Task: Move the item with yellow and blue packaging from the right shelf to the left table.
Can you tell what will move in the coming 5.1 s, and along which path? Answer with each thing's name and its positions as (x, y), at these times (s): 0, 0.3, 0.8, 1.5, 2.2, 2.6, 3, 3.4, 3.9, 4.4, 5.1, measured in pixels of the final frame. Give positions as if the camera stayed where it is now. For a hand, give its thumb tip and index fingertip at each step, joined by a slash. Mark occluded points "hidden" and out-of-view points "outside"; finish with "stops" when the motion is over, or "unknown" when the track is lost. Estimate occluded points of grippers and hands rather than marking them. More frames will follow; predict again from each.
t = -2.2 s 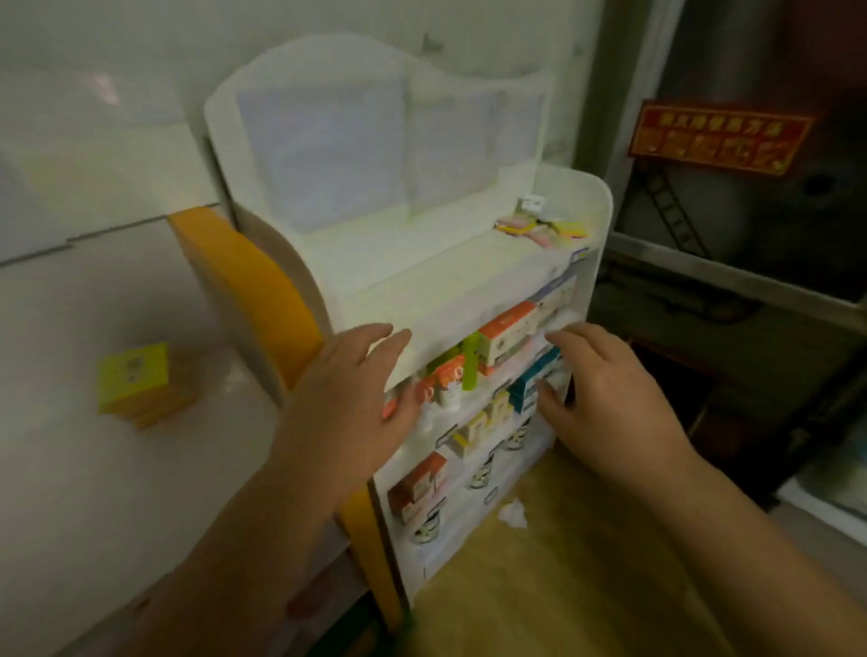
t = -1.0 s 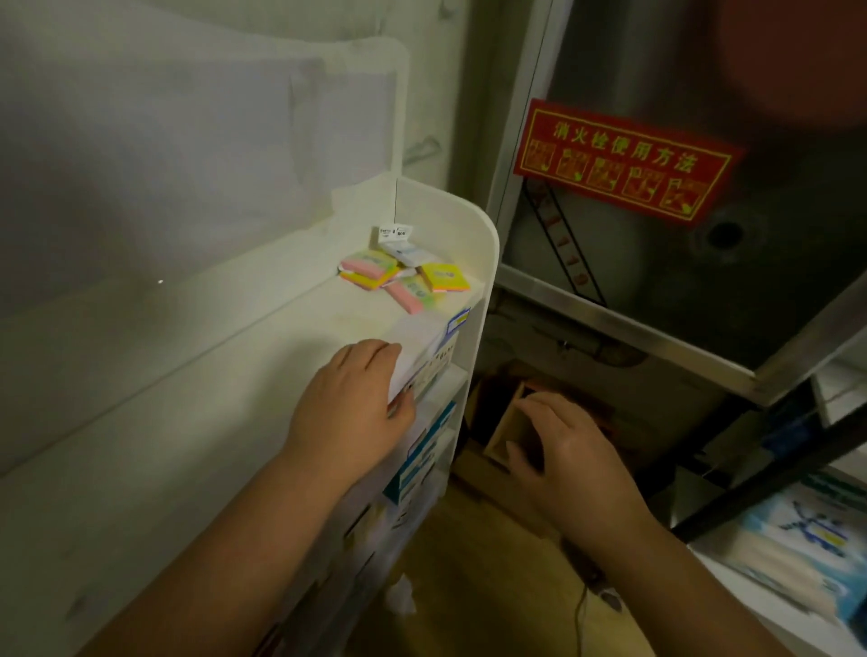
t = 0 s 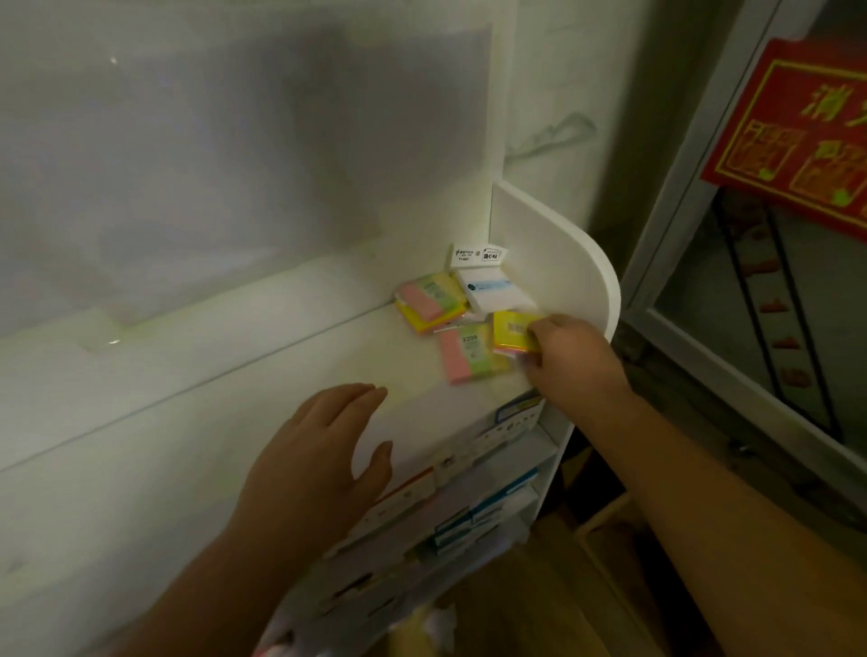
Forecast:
yellow sticky note pack: (515, 332) (537, 339) (608, 382) (529, 405) outside hidden hidden hidden hidden outside outside
pink, green and yellow striped sticky note pack: (470, 351) (470, 351) (482, 344) (395, 425) outside hidden hidden hidden hidden hidden outside
left hand: (386, 448)/(377, 392) (432, 430)/(427, 378) (481, 363)/(475, 355) (378, 473)/(391, 428) outside unknown
right hand: (526, 353)/(536, 348) (569, 357)/(567, 346) (638, 412)/(638, 395) (554, 426)/(556, 416) outside unknown

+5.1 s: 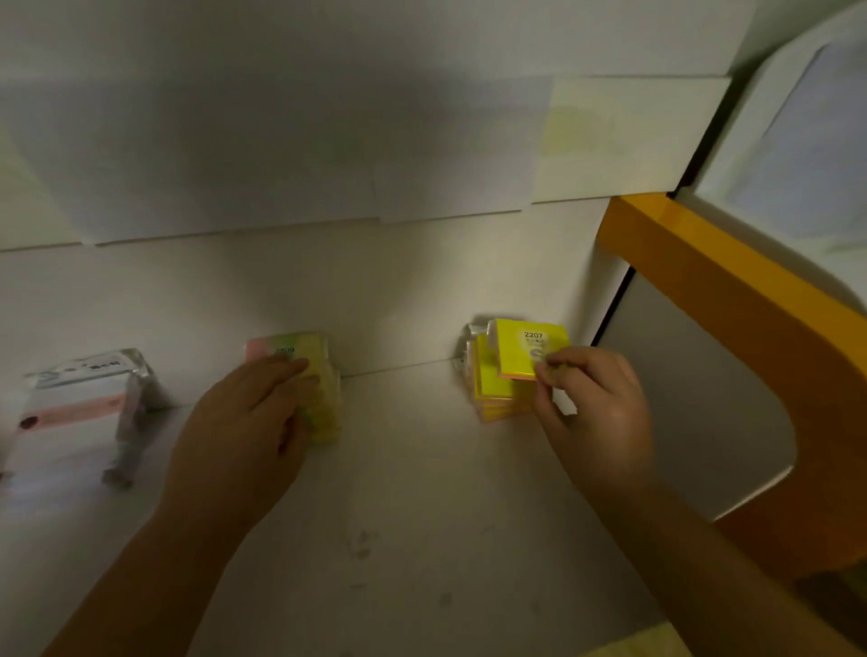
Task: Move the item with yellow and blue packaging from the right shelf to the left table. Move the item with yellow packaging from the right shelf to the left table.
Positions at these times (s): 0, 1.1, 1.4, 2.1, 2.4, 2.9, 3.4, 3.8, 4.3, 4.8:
pink, green and yellow striped sticky note pack: (289, 355) (300, 375) stops
left hand: (296, 415)/(310, 383) (670, 384)/(676, 324) outside outside outside outside outside outside outside outside
right hand: (546, 374)/(547, 374) outside outside outside outside outside outside outside outside outside

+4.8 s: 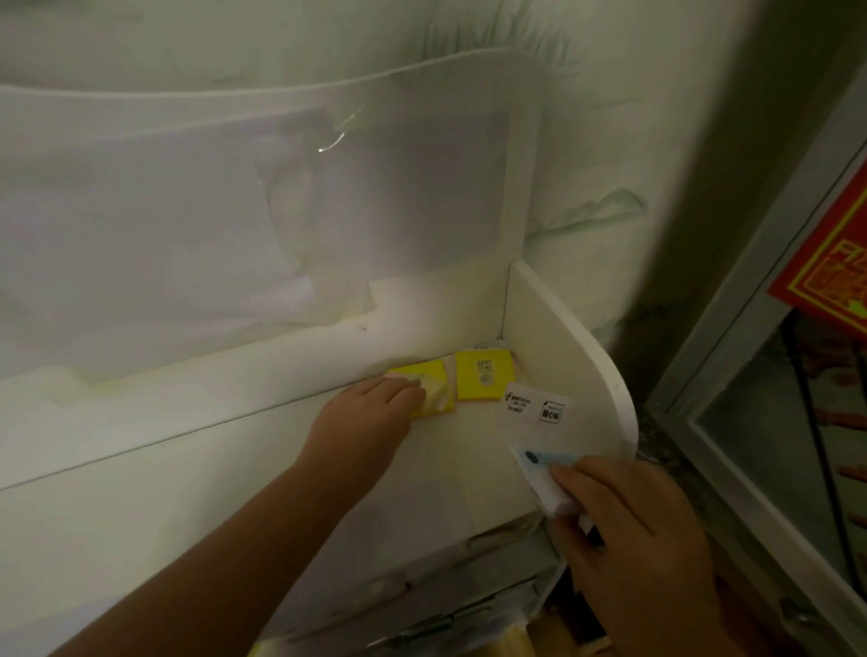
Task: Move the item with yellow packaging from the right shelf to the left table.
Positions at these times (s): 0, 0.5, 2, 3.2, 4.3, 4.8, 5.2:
white note pack with blue stripe: (545, 456) (282, 452) hidden outside outside outside outside
pink, green and yellow striped sticky note pack: (410, 386) (156, 491) hidden outside outside stops
left hand: (399, 420)/(414, 400) (102, 552)/(128, 503) unknown
right hand: (553, 498)/(565, 479) (324, 469)/(322, 456) unknown

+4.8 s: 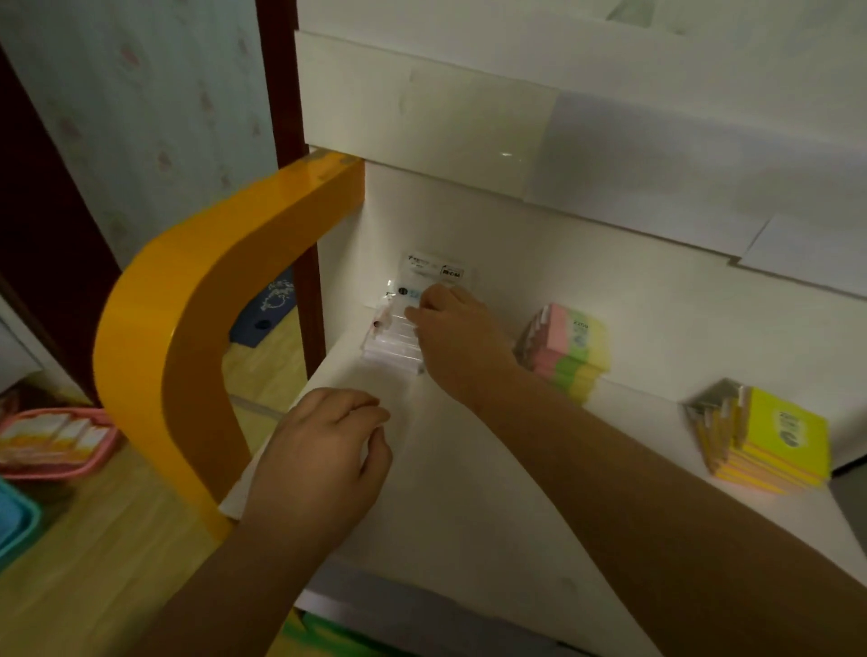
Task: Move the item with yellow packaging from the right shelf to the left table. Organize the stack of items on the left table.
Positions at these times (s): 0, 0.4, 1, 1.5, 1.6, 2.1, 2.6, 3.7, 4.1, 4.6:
left hand: (375, 436)/(382, 423) (472, 421)/(469, 401) outside outside outside outside outside outside outside outside
right hand: (437, 347)/(419, 328) (546, 427)/(539, 378) outside unknown

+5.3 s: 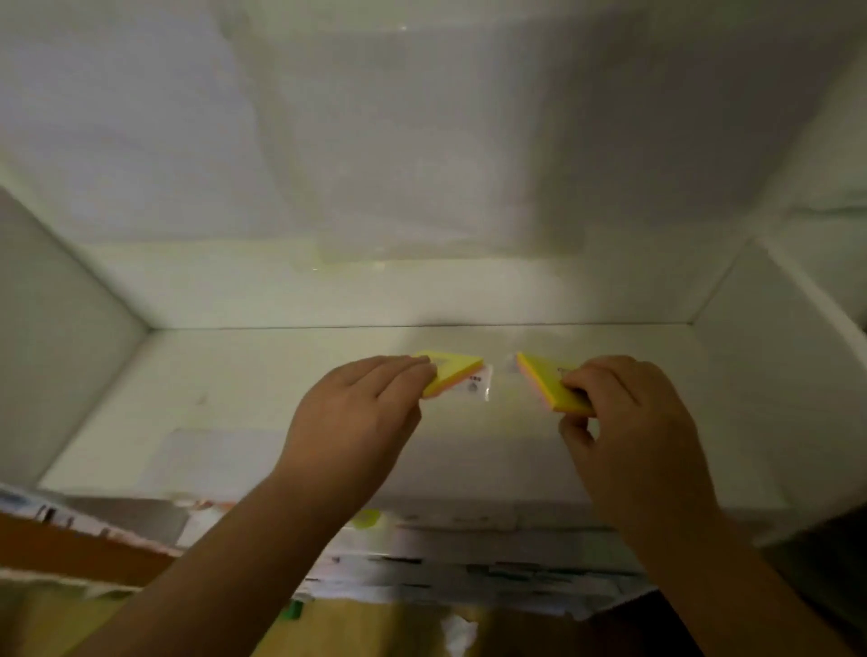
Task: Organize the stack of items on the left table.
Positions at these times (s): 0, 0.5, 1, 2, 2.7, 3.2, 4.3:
yellow sticky note pack: (554, 383) (128, 444) outside outside outside outside outside
yellow sticky note pack: (447, 371) outside outside outside outside outside hidden
left hand: (408, 401)/(423, 370) outside outside outside outside outside outside
right hand: (579, 420)/(581, 385) (165, 474)/(153, 432) outside outside outside outside outside

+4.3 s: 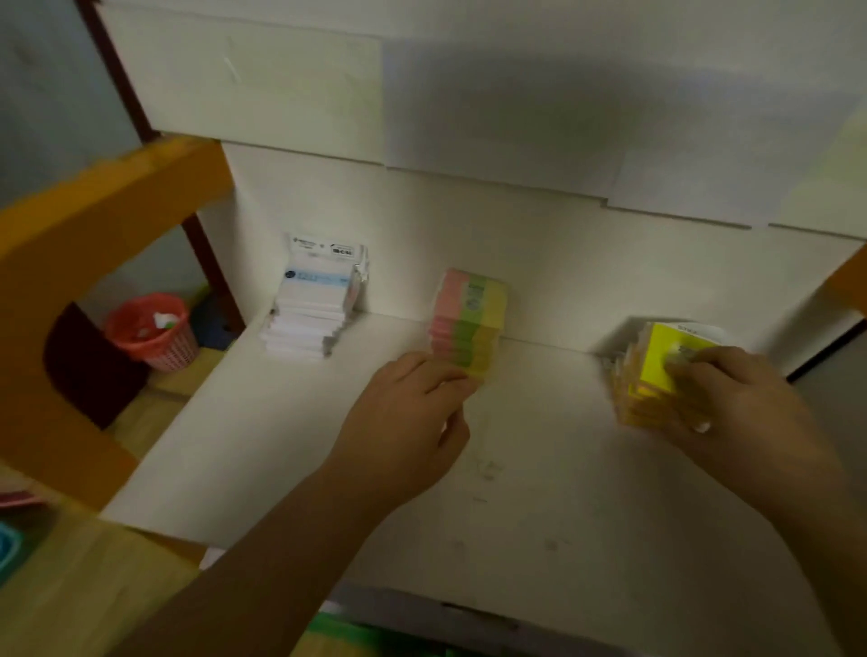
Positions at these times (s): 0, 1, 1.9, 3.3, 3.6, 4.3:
white note pack with blue stripe: (316, 279) (316, 279) (316, 279) hidden (352, 377) (310, 289)
yellow sticky note pack: (676, 360) (708, 339) (697, 359) stops
stack of white note packs: (313, 302) (313, 302) (313, 302) hidden (351, 350) (308, 311)
left hand: (455, 412)/(471, 387) (486, 408)/(503, 388) (298, 272)/(274, 251) unknown
right hand: (669, 409)/(686, 384) (708, 373)/(705, 359) (371, 348)/(391, 311) unknown

